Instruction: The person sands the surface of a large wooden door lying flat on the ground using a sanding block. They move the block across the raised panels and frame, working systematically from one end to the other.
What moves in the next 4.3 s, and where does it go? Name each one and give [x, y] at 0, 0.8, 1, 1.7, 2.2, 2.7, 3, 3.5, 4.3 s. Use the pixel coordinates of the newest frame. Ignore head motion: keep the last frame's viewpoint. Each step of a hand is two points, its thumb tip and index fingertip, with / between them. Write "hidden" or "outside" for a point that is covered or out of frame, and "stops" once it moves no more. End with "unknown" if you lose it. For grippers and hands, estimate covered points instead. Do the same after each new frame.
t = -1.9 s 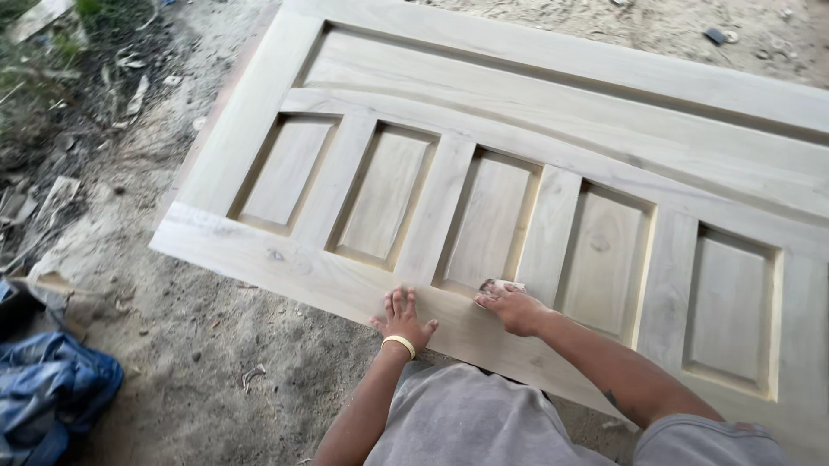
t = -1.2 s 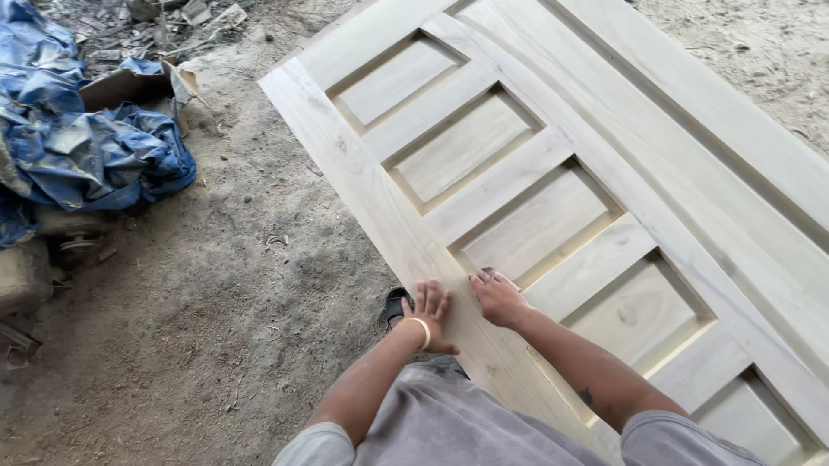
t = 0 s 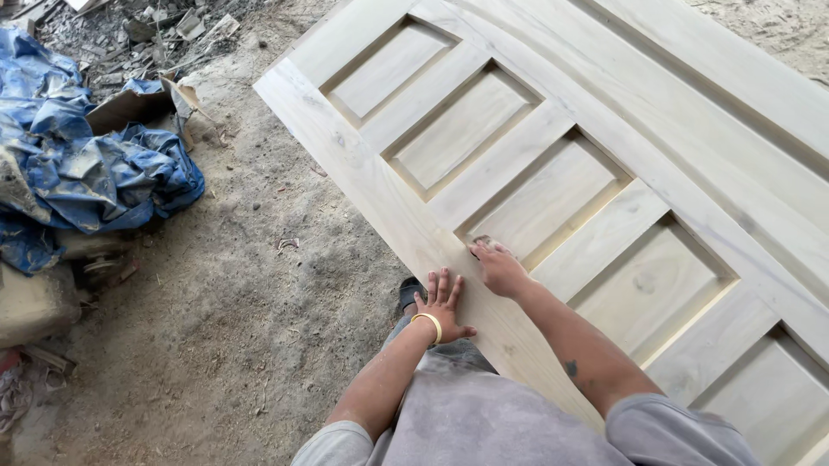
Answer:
small folded sandpaper pad: [487, 246] [467, 274] [473, 273] [455, 257] [469, 294] [468, 291] [465, 285] [455, 278] [451, 271]
left hand: [473, 333]/[459, 275] [432, 254]/[435, 253] [426, 248]/[427, 244] [430, 255]/[455, 255] [449, 293]/[474, 307] [449, 292]/[477, 308] [440, 282]/[465, 297] [436, 278]/[463, 292] [433, 274]/[457, 287]
right hand: [483, 263]/[472, 245] [454, 277]/[452, 270] [451, 275]/[453, 272] [439, 265]/[456, 263] [473, 324]/[510, 361] [474, 326]/[508, 365] [473, 324]/[507, 363] [470, 320]/[503, 357] [468, 318]/[501, 357]

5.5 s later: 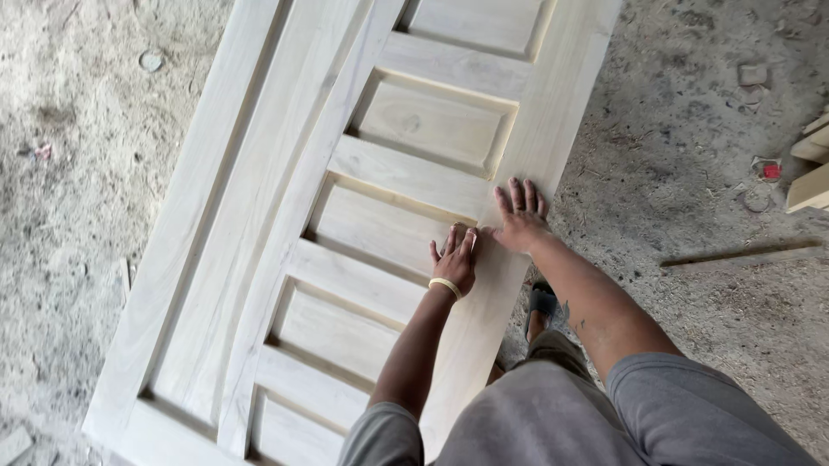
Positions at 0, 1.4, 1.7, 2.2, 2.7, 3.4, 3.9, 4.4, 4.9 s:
small folded sandpaper pad: [464, 237] [449, 192] [417, 184] [370, 162] [374, 166] [359, 166] [441, 201] [416, 193] [373, 175]
left hand: [471, 263]/[471, 236] [435, 248]/[406, 245] [418, 265]/[386, 289] [418, 258]/[385, 279] [415, 258]/[383, 282] [417, 268]/[386, 291] [407, 277]/[376, 300] [409, 278]/[378, 301] [414, 274]/[380, 296]
right hand: [484, 233]/[498, 189] [464, 203]/[455, 198] [429, 203]/[413, 190] [377, 178]/[365, 165] [379, 183]/[367, 170] [365, 186]/[355, 171] [443, 221]/[434, 205] [426, 213]/[415, 203] [382, 194]/[370, 181]

